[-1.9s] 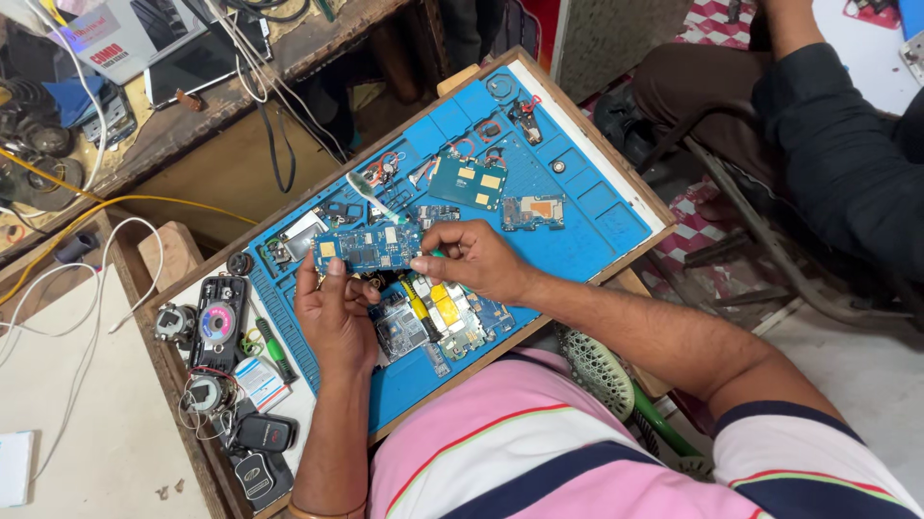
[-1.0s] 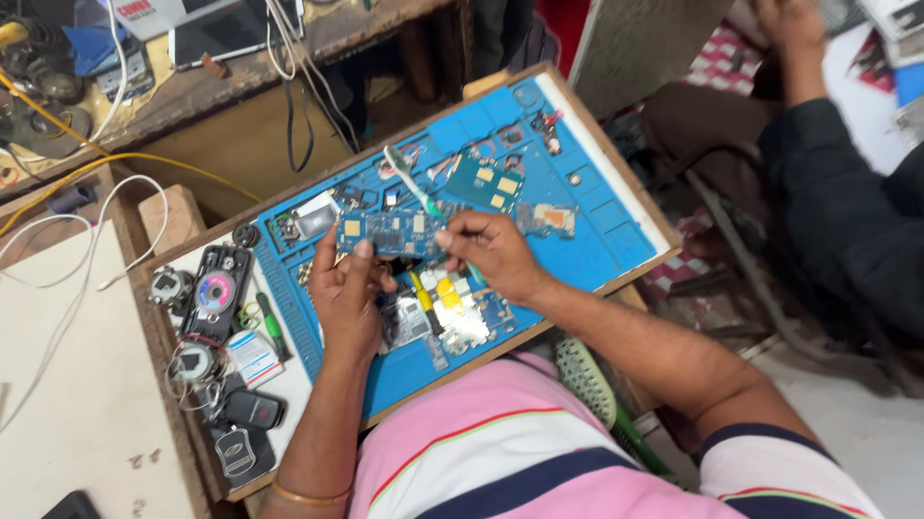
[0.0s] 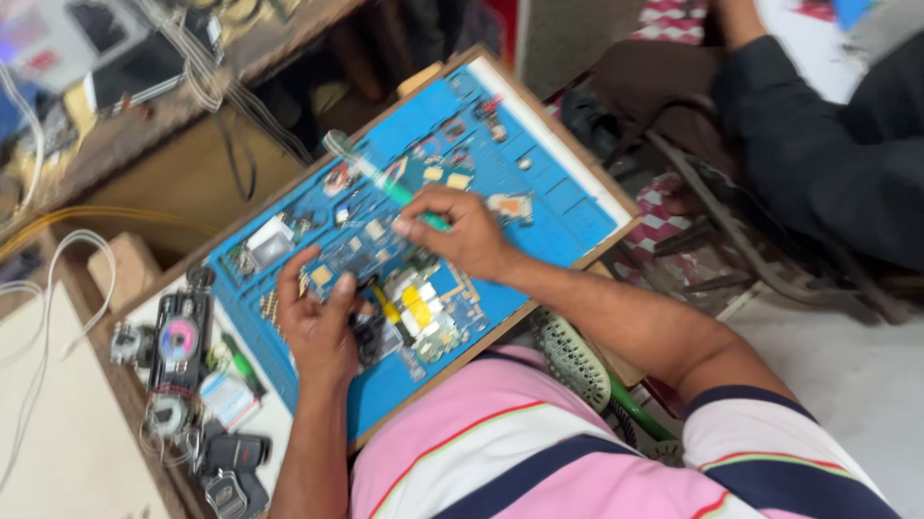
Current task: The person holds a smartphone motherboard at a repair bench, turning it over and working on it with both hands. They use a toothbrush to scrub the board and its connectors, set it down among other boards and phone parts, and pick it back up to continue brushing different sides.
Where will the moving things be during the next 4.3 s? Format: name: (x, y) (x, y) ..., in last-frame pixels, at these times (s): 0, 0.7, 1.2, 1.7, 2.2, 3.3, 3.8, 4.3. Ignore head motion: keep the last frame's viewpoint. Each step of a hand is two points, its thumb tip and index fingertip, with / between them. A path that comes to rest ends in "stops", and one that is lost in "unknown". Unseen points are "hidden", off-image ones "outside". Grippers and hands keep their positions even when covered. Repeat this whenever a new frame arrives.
long blue phone motherboard: (355, 257) (361, 250) (369, 247) (354, 266) (348, 265) (336, 273) (339, 276) (350, 270)
green and white toothbrush: (393, 189) (381, 185) (392, 185) (375, 206) (370, 202) (359, 214) (363, 215) (367, 209)
left hand: (350, 280)/(316, 251) (348, 271)/(319, 235) (348, 269)/(324, 225) (339, 287)/(315, 250) (328, 285)/(296, 247) (316, 288)/(282, 257) (325, 294)/(295, 256) (340, 290)/(306, 255)
right hand: (401, 231)/(401, 225) (398, 277)/(380, 210) (406, 271)/(392, 210) (395, 291)/(378, 228) (389, 292)/(374, 229) (377, 303)/(364, 240) (382, 303)/(369, 240) (391, 298)/(376, 231)

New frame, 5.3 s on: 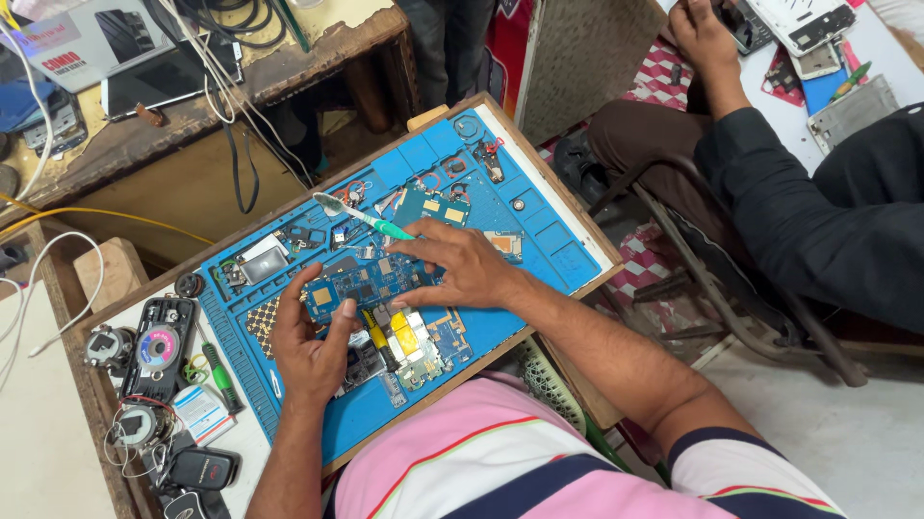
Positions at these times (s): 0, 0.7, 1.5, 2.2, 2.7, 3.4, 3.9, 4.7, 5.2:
long blue phone motherboard: (362, 284) (357, 278) (356, 283) (358, 282) (357, 283) (357, 281) (357, 282) (391, 285) (422, 218)
green and white toothbrush: (383, 226) (381, 219) (376, 226) (377, 227) (378, 226) (378, 224) (380, 224) (392, 217) (441, 181)
left hand: (351, 304)/(320, 268) (339, 299)/(308, 257) (344, 301)/(349, 301) (342, 298)/(350, 302) (339, 300)/(348, 301) (336, 302)/(349, 297) (337, 300)/(350, 299) (384, 309)/(389, 300) (228, 313)/(220, 303)
right hand: (402, 312)/(391, 250) (396, 305)/(389, 245) (399, 314)/(387, 251) (397, 314)/(386, 252) (396, 315)/(388, 252) (396, 311)/(389, 250) (396, 313)/(387, 249) (411, 311)/(395, 244) (437, 255)/(443, 208)

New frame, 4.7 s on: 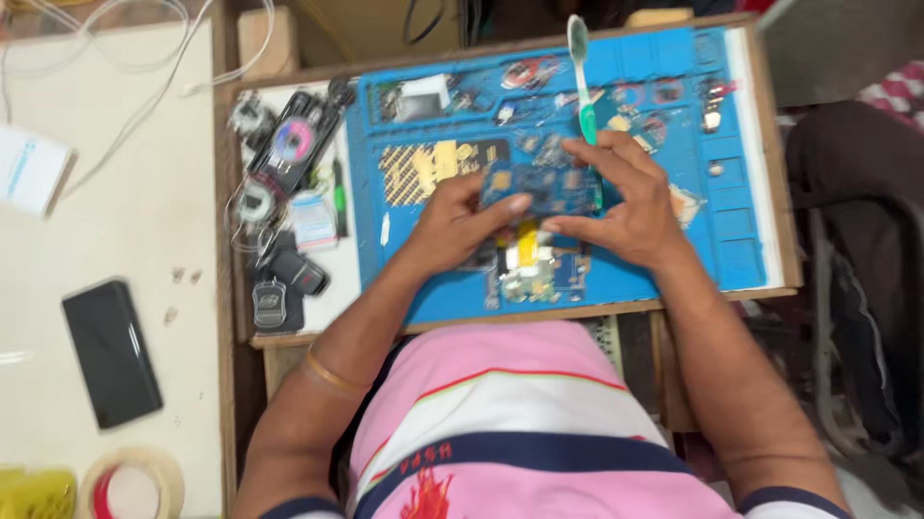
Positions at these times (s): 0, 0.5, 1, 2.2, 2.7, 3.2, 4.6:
long blue phone motherboard: (540, 187) (604, 132) (665, 125) (596, 158) (606, 139) (552, 195) (533, 202)
green and white toothbrush: (586, 115) (652, 100) (701, 101) (640, 106) (648, 99) (580, 147) (557, 152)
wide blue L-shaped circuit board: (475, 255) (475, 255) (477, 248) (438, 167) (449, 207) (494, 221) (494, 221)
left hand: (519, 208)/(525, 202) (390, 137)/(384, 122) (482, 284)/(487, 212) (414, 150)/(470, 116) (485, 226)/(469, 160) (576, 90)/outside (501, 195)/(499, 148)
right hand: (548, 224)/(571, 146) (596, 179)/(633, 132) (639, 150)/(670, 115) (584, 206)/(620, 148) (593, 185)/(631, 135) (548, 233)/(570, 172) (537, 252)/(558, 176)

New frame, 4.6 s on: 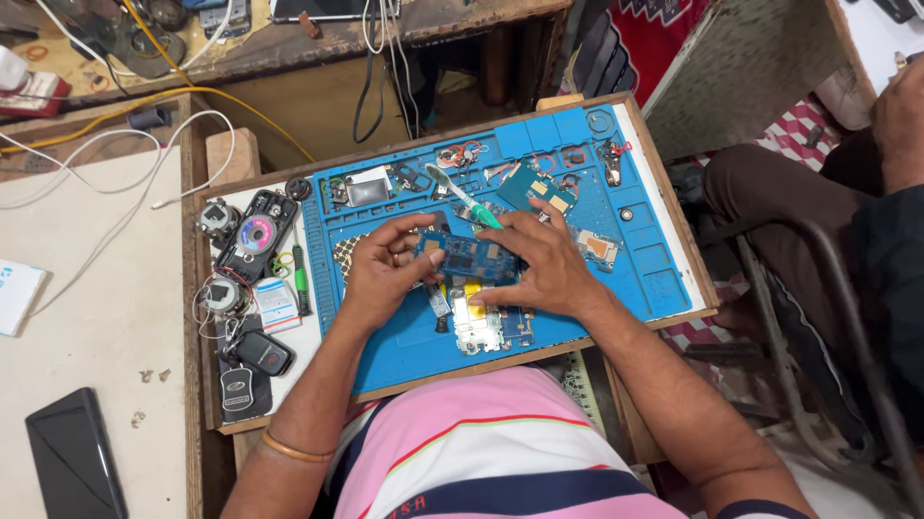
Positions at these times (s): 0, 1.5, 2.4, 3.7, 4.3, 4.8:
long blue phone motherboard: (468, 258) (447, 254) (329, 203) (337, 203) (340, 212) (328, 223)
green and white toothbrush: (481, 212) (497, 198) (551, 162) (611, 135) stops
left hand: (438, 256)/(431, 215) (402, 224)/(406, 213) (275, 201)/(278, 194) (289, 195)/(291, 189) (314, 199)/(304, 198) (292, 197)/(300, 197)
right hand: (479, 304)/(486, 232) (500, 241)/(494, 235) (540, 207)/(534, 202) (564, 195)/(578, 154) (561, 198)/(580, 151) (557, 201)/(581, 148)

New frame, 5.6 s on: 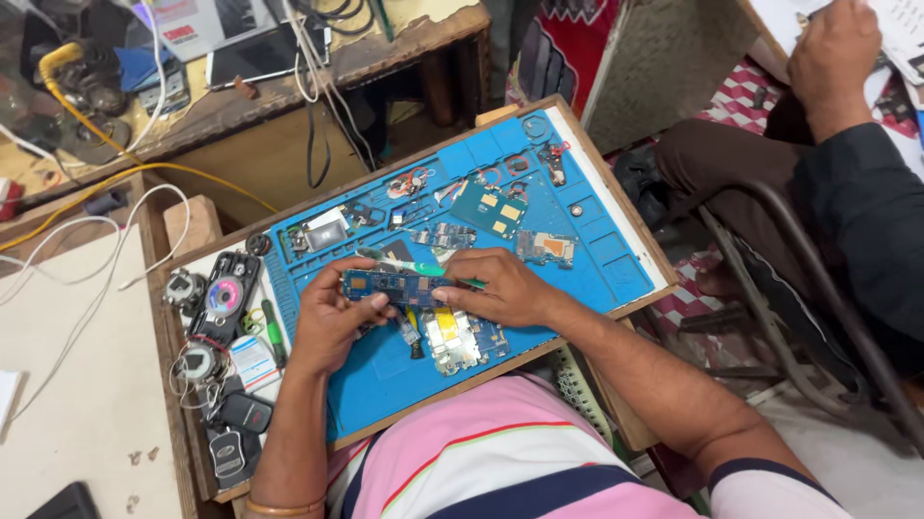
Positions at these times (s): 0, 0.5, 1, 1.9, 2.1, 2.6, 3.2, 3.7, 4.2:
long blue phone motherboard: (396, 288) (397, 286) (396, 289) (284, 251) (285, 250) (273, 255) (354, 273) (403, 285) (414, 285)
green and white toothbrush: (424, 268) (438, 280) (430, 280) (493, 191) (492, 190) (494, 189) (438, 217) (455, 290) (458, 285)
left hand: (384, 297)/(374, 263) (381, 290)/(378, 266) (377, 286)/(373, 263) (245, 248)/(248, 230) (244, 248)/(250, 229) (238, 253)/(237, 228) (329, 258)/(309, 228) (393, 293)/(370, 254) (391, 293)/(375, 248)
right hand: (438, 299)/(449, 293) (438, 309)/(454, 304) (440, 310)/(446, 308) (511, 192)/(486, 189) (508, 190)/(483, 188) (527, 178)/(485, 186) (450, 264)/(433, 249) (435, 309)/(436, 309) (437, 300)/(454, 306)

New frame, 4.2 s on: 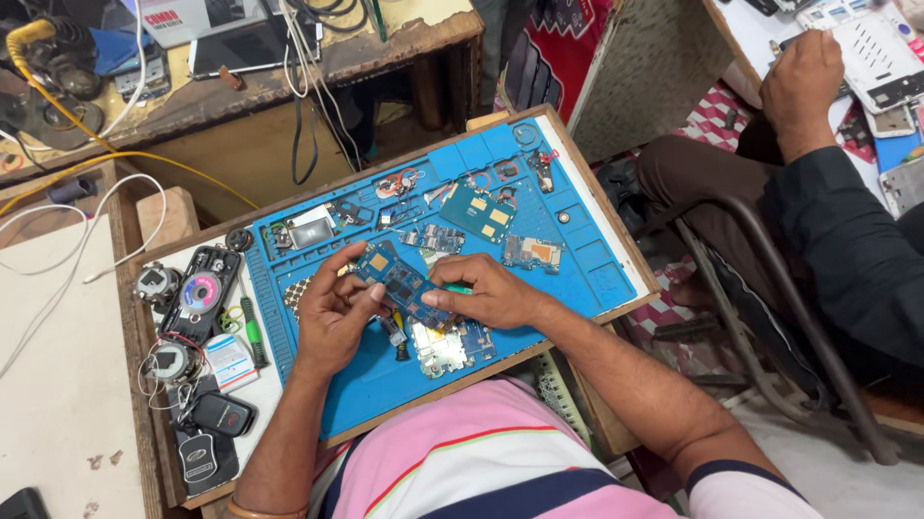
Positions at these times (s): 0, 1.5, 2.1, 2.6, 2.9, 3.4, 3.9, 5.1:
long blue phone motherboard: (403, 284) (396, 276) (390, 286) (386, 273) (384, 272) (389, 273) (395, 270) (386, 267)
green and white toothbrush: (448, 285) (435, 278) (407, 272) (411, 263) (413, 266) (410, 252) (424, 237) (414, 244)
left hand: (379, 292)/(363, 246) (371, 286)/(348, 252) (381, 287)/(383, 277) (370, 282)/(374, 280) (364, 280)/(373, 283) (368, 278)/(375, 272) (376, 280)/(383, 266) (365, 282)/(370, 272)
right hand: (426, 301)/(443, 307) (424, 295)/(432, 300) (421, 302)/(430, 305) (423, 290)/(426, 296) (423, 292)/(428, 299) (431, 276)/(428, 289) (442, 263)/(440, 273) (432, 272)/(446, 288)

